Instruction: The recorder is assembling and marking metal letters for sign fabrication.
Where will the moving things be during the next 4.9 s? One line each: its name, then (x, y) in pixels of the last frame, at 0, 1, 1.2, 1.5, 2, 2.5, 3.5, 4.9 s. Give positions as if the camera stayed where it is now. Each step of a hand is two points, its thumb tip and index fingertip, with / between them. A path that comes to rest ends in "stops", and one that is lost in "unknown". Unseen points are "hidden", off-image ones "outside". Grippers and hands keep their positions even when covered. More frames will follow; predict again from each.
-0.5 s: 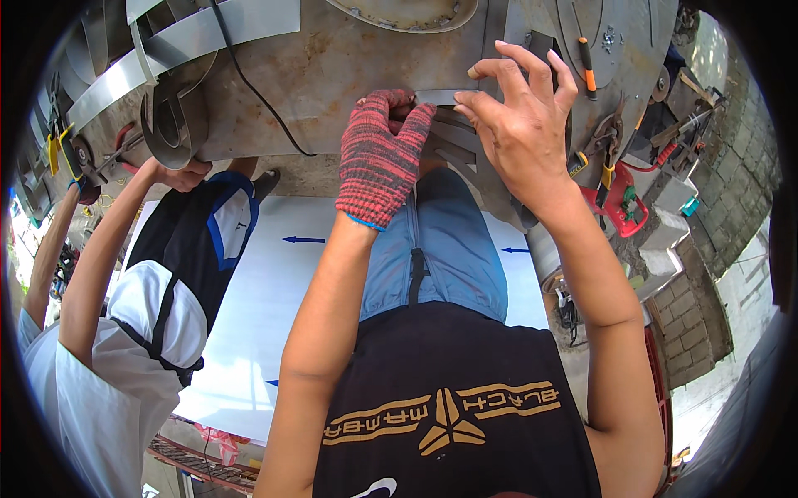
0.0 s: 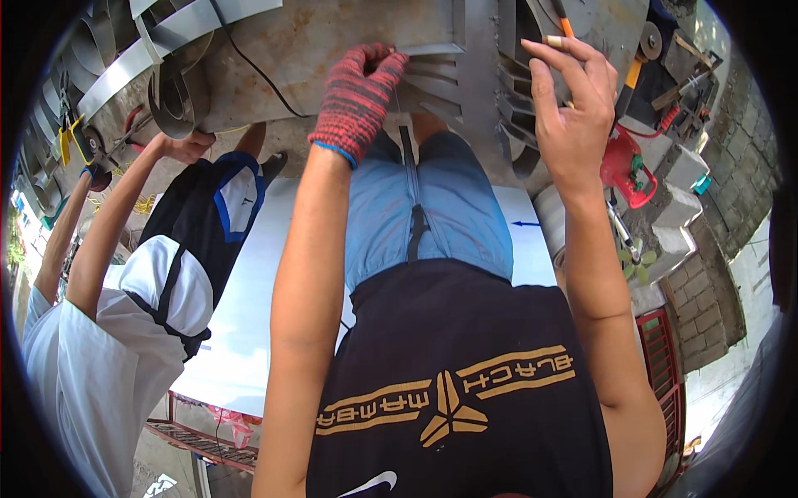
short flat metal strip: (429, 50) (420, 32) (413, 39) (413, 43) (412, 43) (416, 41) (422, 40) (423, 38)
left hand: (406, 61)/(392, 57) (394, 36)/(386, 37) (391, 43)/(384, 44) (389, 48)/(382, 47) (385, 49)/(379, 48) (386, 47)/(378, 47) (398, 42)/(388, 39) (394, 43)/(383, 39)
right hand: (535, 68)/(528, 48) (596, 127)/(597, 111) (617, 66)/(616, 55) (589, 18)/(589, 12) outside (566, 9)/(570, 7) (453, 60)/(446, 62) (591, 60)/(586, 43)

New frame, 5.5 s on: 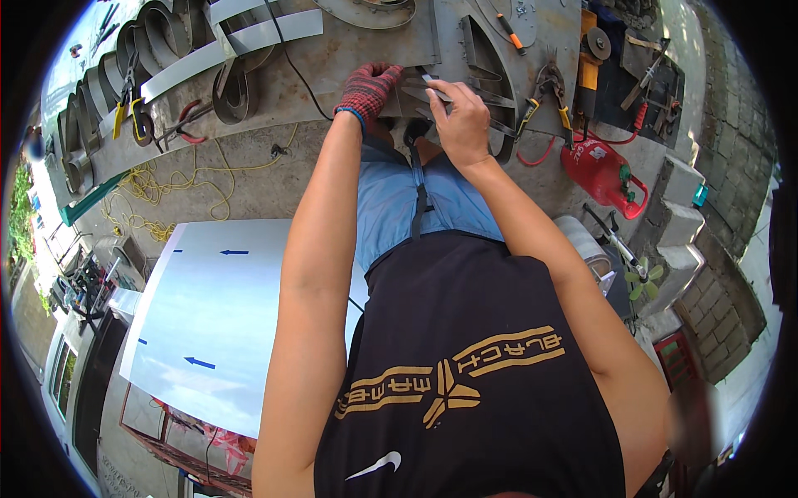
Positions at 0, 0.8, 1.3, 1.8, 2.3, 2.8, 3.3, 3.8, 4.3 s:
thin silver-handled brush: (439, 91) (424, 94) (511, 26) outside (535, 4) (447, 93) (440, 89) outside outside
right hand: (430, 94)/(432, 86) (414, 101)/(414, 88) (507, 33)/(507, 25) outside (537, 9)/(532, 1) (442, 96)/(442, 85) (427, 92)/(429, 82) (533, 4)/outside outside

